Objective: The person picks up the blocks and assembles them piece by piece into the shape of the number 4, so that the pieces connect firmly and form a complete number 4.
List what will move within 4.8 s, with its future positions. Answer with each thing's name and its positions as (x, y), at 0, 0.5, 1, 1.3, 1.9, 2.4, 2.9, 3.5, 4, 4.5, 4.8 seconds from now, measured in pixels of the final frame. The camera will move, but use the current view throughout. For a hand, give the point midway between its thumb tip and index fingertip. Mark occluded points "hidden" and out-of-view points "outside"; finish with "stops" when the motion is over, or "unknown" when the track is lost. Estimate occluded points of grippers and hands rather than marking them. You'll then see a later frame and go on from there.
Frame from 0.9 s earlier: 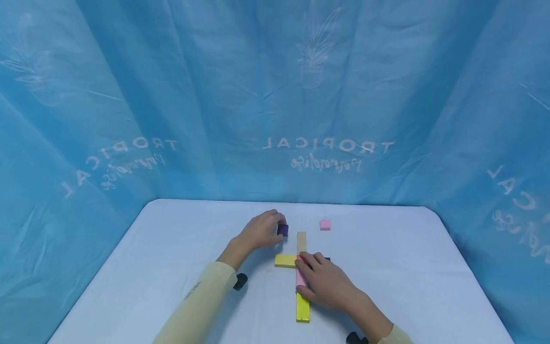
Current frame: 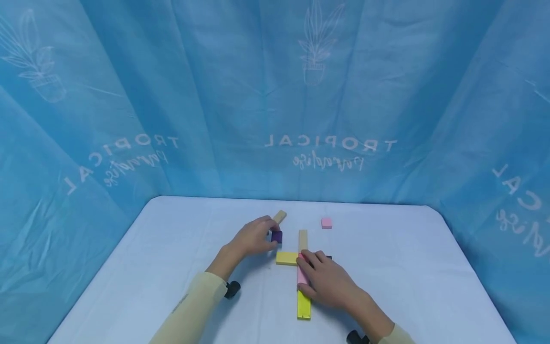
small dark purple square block: (277, 236) (271, 246) (269, 250) (269, 252) (270, 256) stops
left hand: (273, 238) (268, 245) (266, 250) (266, 252) (267, 257) (267, 256) (270, 246) (270, 232) (269, 226) (272, 221) (271, 220)

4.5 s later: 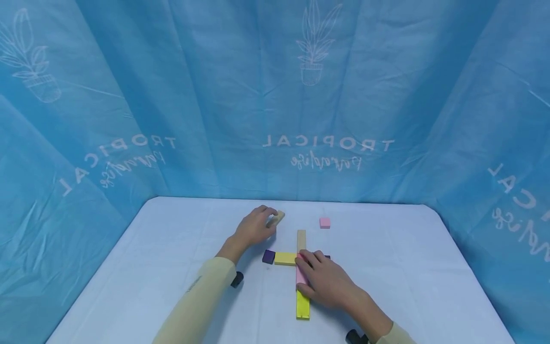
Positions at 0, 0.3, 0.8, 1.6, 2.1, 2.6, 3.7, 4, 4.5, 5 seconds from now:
long plain wooden block: (276, 220) (276, 219) (277, 219) (276, 219) (277, 218) (276, 220) (275, 223) (275, 223) (276, 228) (276, 233)
left hand: (271, 220) (270, 219) (269, 220) (269, 220) (269, 220) (268, 221) (269, 225) (268, 225) (270, 231) (269, 237)

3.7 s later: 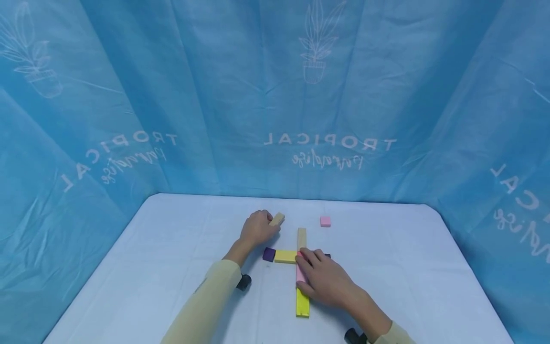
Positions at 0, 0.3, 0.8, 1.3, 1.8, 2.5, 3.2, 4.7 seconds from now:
long plain wooden block: (276, 221) (276, 221) (277, 227) (276, 231) (277, 233) (277, 233) (278, 234) hidden
left hand: (269, 223) (269, 223) (270, 229) (270, 235) (268, 234) (270, 235) (269, 235) (305, 215)

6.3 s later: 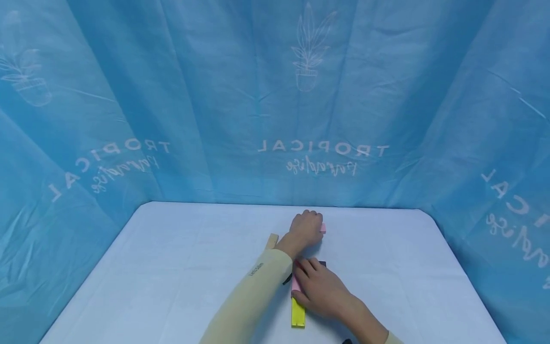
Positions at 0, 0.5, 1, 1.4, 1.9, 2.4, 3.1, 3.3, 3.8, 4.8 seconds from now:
small pink square block: (322, 228) (322, 229) (323, 226) (323, 225) (307, 223) (292, 223) (279, 225) stops
left hand: (314, 227) (313, 228) (317, 227) (315, 225) (302, 225) (287, 223) (275, 223) stops

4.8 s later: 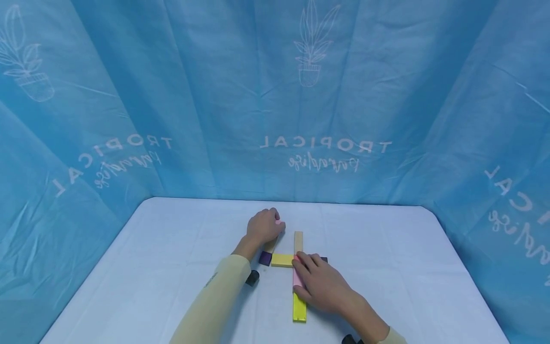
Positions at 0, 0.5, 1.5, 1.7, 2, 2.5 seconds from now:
left hand: (275, 222) (274, 223) (272, 214) (272, 214) (271, 215) (262, 217)

